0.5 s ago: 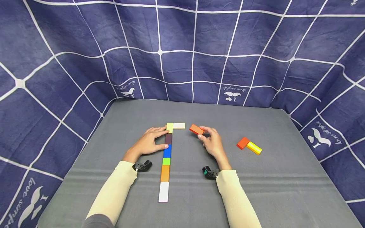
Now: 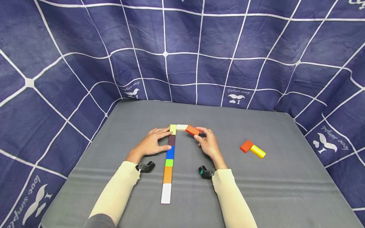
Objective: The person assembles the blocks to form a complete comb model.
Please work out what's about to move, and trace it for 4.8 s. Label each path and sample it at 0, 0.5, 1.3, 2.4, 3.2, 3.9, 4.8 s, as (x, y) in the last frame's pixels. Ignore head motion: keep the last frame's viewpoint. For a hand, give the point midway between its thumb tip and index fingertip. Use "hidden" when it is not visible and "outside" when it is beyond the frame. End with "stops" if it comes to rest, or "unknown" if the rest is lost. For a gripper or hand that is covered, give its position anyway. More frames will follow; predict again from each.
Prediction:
orange-red rectangular block: (192, 130) (187, 132) (183, 137) stops
right hand: (193, 133) (188, 134) (183, 138) (182, 139) (189, 141) (207, 141) (243, 141)

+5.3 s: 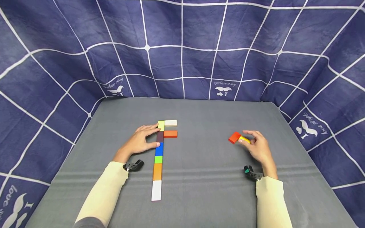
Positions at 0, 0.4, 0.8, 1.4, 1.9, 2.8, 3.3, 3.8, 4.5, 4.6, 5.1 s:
yellow rectangular block: (245, 141) (246, 141) (246, 141) (248, 140) (249, 134) (224, 130) (208, 129) (190, 129) (173, 139) (172, 141) (171, 145)
right hand: (241, 137) (245, 142) (246, 144) (249, 142) (249, 138) (224, 133) (207, 132) (189, 132) (172, 142) (170, 143) (169, 147)

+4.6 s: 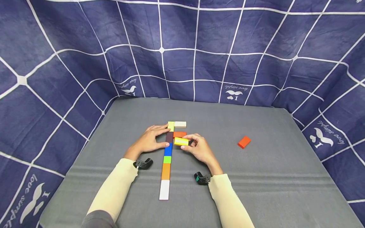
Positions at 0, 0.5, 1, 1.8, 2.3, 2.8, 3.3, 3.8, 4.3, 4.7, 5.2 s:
right hand: (179, 144) (178, 148) (177, 149) (177, 148) (178, 142) (185, 137) (201, 132) (225, 127) (241, 130) (245, 136) (241, 143)

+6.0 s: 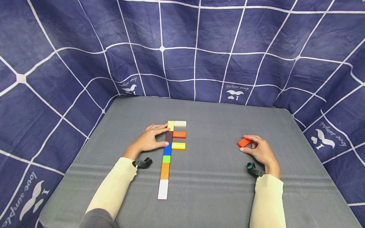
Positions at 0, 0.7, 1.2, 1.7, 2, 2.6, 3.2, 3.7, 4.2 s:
red rectangular block: (244, 142) (236, 137) (224, 136) (209, 136) (200, 139) (185, 150) (179, 157) stops
right hand: (242, 144) (234, 139) (221, 137) (206, 137) (195, 141) (178, 151) (172, 158) (172, 161) (173, 161)

